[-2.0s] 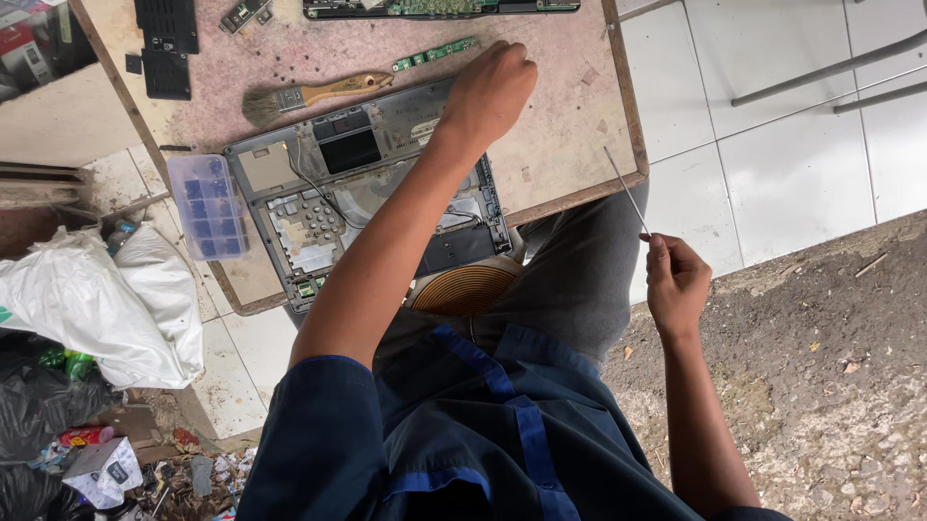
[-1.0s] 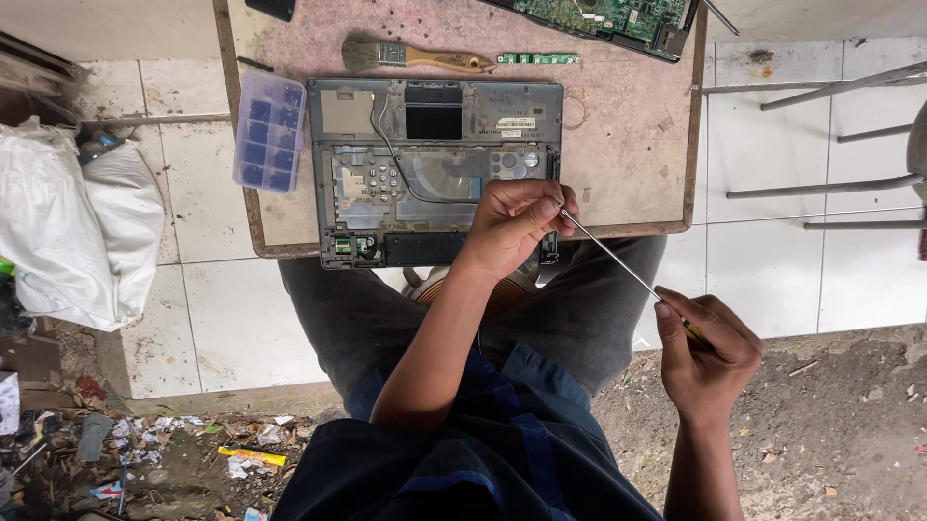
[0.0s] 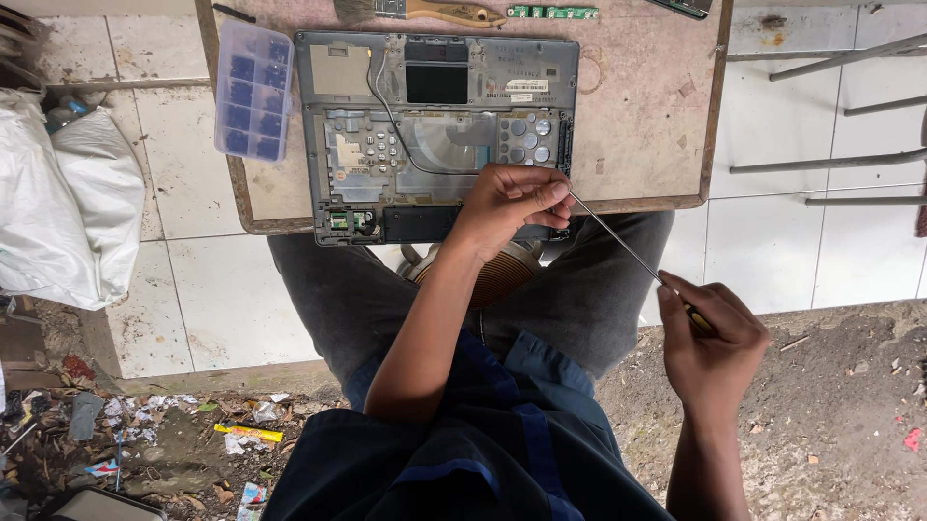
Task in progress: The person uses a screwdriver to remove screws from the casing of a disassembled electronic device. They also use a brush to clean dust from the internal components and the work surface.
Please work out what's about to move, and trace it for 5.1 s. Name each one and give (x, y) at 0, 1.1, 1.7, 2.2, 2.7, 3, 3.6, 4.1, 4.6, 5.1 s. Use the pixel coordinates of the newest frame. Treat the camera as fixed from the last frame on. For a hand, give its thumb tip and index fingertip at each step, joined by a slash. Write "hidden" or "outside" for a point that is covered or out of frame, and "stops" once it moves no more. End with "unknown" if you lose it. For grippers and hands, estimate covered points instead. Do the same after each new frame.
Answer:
yellow-handled screwdriver: (649, 271) (684, 238) (703, 197) (679, 167) (679, 158) (676, 157) (674, 159) (648, 133) (673, 124) (675, 130)
left hand: (564, 192)/(572, 185) (549, 160)/(560, 152) (568, 151)/(570, 130) (559, 152)/(568, 140) (558, 153)/(567, 138) (559, 153)/(567, 138) (559, 154)/(566, 138) (564, 150)/(572, 127) (635, 151)/(640, 149) (613, 154)/(625, 139)
right hand: (666, 291)/(669, 276) (728, 260)/(731, 257) (747, 203)/(753, 204) (712, 154)/(722, 162) (714, 145)/(724, 152) (710, 143)/(721, 152) (701, 144)/(713, 151) (651, 106)/(659, 120) (655, 107)/(674, 95) (698, 108)/(703, 90)

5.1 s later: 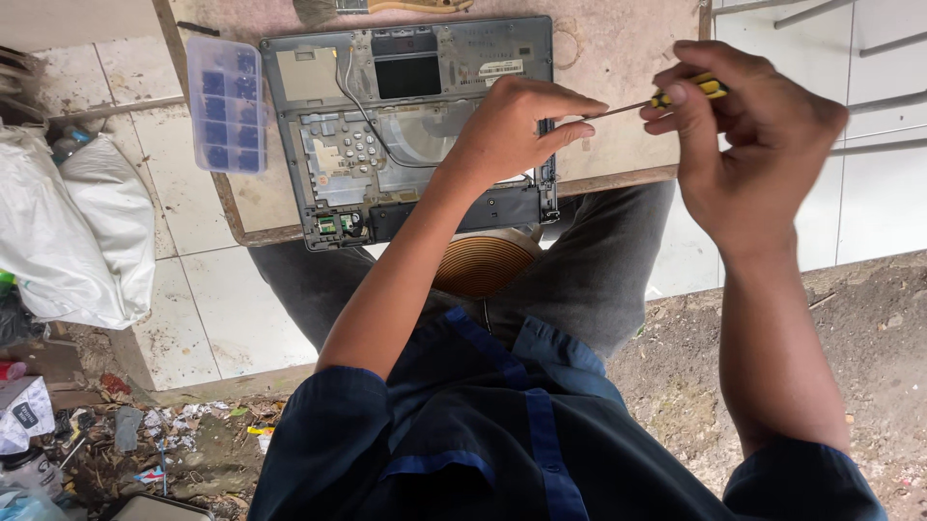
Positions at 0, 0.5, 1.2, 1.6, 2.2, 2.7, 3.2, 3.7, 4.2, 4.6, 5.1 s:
yellow-handled screwdriver: (646, 104) (628, 113) (623, 113) (621, 113) (611, 110) (617, 115) (630, 141) (634, 108) (622, 108) (593, 144) (624, 118)
left hand: (595, 133)/(605, 116) (591, 135)/(601, 123) (588, 132)/(599, 122) (586, 133)/(598, 121) (581, 134)/(588, 121) (541, 137)/(563, 115) (548, 132)/(574, 114) (599, 130)/(604, 116) (587, 132)/(587, 126) (574, 141)/(583, 140) (586, 135)/(590, 128)
right hand: (668, 79)/(672, 59) (646, 81)/(649, 67) (639, 84)/(642, 72) (637, 82)/(639, 71) (616, 92)/(623, 64) (620, 98)/(628, 77) (632, 139)/(645, 127) (623, 78)/(664, 89) (603, 97)/(631, 95) (612, 148)/(628, 147) (612, 124)/(646, 102)

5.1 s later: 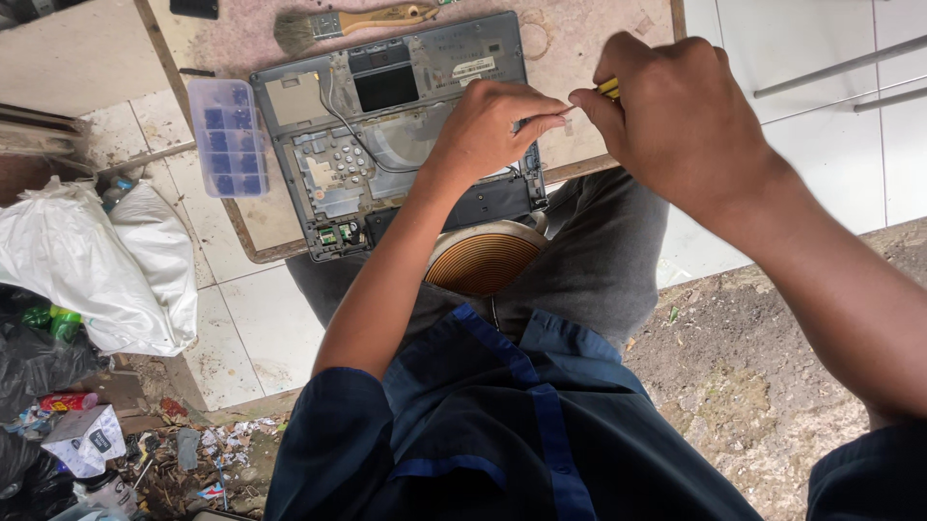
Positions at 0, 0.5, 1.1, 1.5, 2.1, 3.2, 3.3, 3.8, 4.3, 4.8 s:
yellow-handled screwdriver: (591, 95) (595, 89) (659, 104) (659, 113) (643, 118) (580, 79) stops
left hand: (563, 118)/(566, 111) (536, 133)/(539, 118) (527, 129)/(520, 137) (522, 126)/(520, 145) (525, 125)/(533, 130) (550, 127)/(550, 113) stops
right hand: (580, 104)/(609, 76) (588, 71)/(630, 68) (670, 89)/(696, 90) (669, 101)/(695, 104) (652, 110)/(674, 109) (563, 29)/(605, 46) (557, 32)/(601, 49) (551, 32)/(594, 47) (548, 40)/(591, 54) (554, 37)/(596, 58)

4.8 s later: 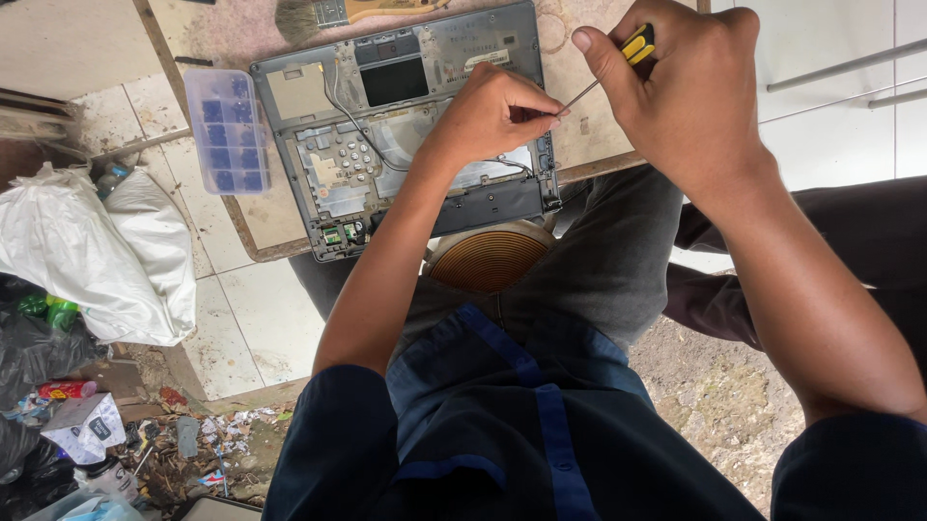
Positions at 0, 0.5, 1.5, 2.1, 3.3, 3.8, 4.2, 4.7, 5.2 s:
yellow-handled screwdriver: (598, 81) (594, 87) (605, 81) (602, 71) (603, 80) (607, 78) (613, 62) (603, 67) (612, 83)
left hand: (560, 123)/(567, 116) (559, 123)/(566, 116) (584, 113)/(596, 98) (589, 106)/(568, 121) (604, 104)/(576, 113) (589, 104)/(600, 98) (585, 100)/(603, 94) (573, 102)/(593, 96) (586, 106)/(565, 119)
right hand: (575, 34)/(618, 57) (575, 41)/(619, 66) (615, 74)/(617, 69) (588, 85)/(628, 68) (595, 76)/(652, 71) (616, 82)/(627, 65) (617, 40)/(637, 28) (602, 48)/(623, 36) (577, 87)/(625, 80)

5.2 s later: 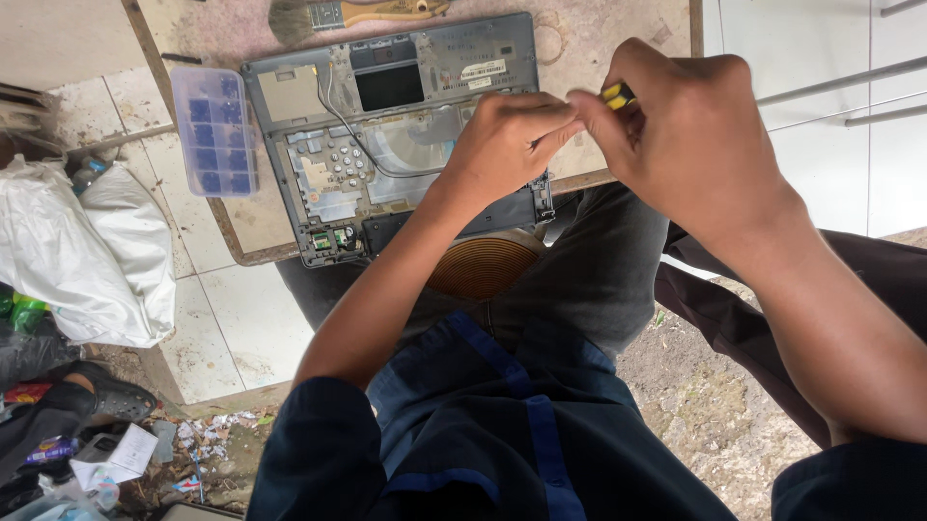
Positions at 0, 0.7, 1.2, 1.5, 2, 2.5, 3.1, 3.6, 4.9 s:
yellow-handled screwdriver: (608, 100) (568, 124) (583, 137) (597, 144) (594, 121) (581, 122) (591, 110) (589, 120) (599, 113)
left hand: (580, 121)/(560, 133) (579, 125)/(570, 133) (569, 137)/(587, 122) (591, 141)/(600, 117) (584, 127)/(594, 114) (584, 127)/(588, 133) (609, 120)/(611, 121) (592, 129)/(580, 140) (585, 126)/(585, 140)
right hand: (573, 102)/(621, 98) (587, 104)/(620, 117) (597, 144)/(615, 137) (615, 149)/(630, 126) (595, 130)/(606, 116) (629, 123)/(588, 122) (620, 97)/(626, 108) (599, 132)/(612, 119) (588, 112)/(618, 97)

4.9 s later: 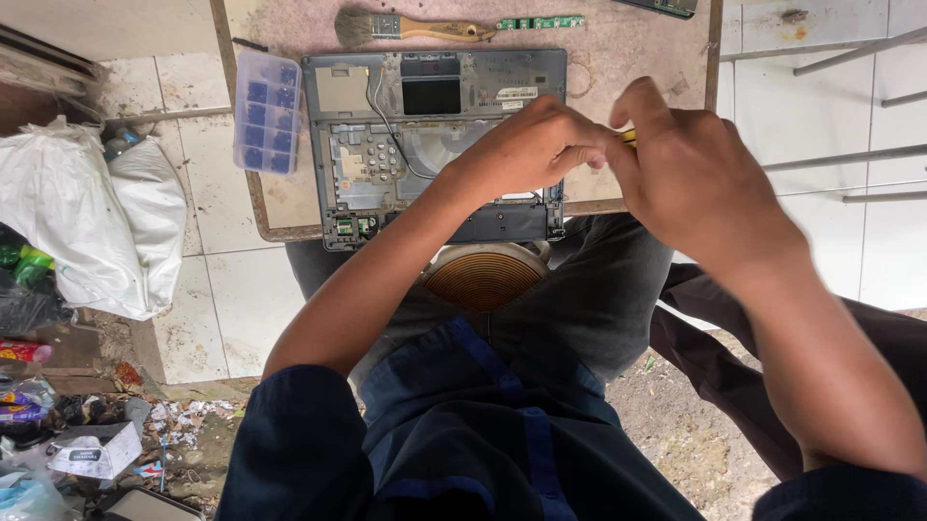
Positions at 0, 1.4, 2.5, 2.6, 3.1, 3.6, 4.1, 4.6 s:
yellow-handled screwdriver: (620, 139) (614, 115) (840, 95) (833, 123) (825, 133) (765, 121) (751, 125) (791, 209)
grey laptop casing: (436, 148) (442, 130) (435, 127) stops
left hand: (605, 152)/(604, 165) (585, 185)/(581, 103) (598, 103)/(609, 101) (584, 96)/(603, 92) (605, 86)/(609, 92) (615, 57)/(619, 63) (560, 52)/(562, 30) (510, 100)/(513, 80)
right hand: (611, 137)/(638, 127) (621, 112)/(635, 100) (875, 44)/(871, 94) (882, 78)/(885, 123) (870, 99)/(877, 131) (798, 91)/(808, 123) (798, 111)/(792, 135) (862, 231)/(833, 220)

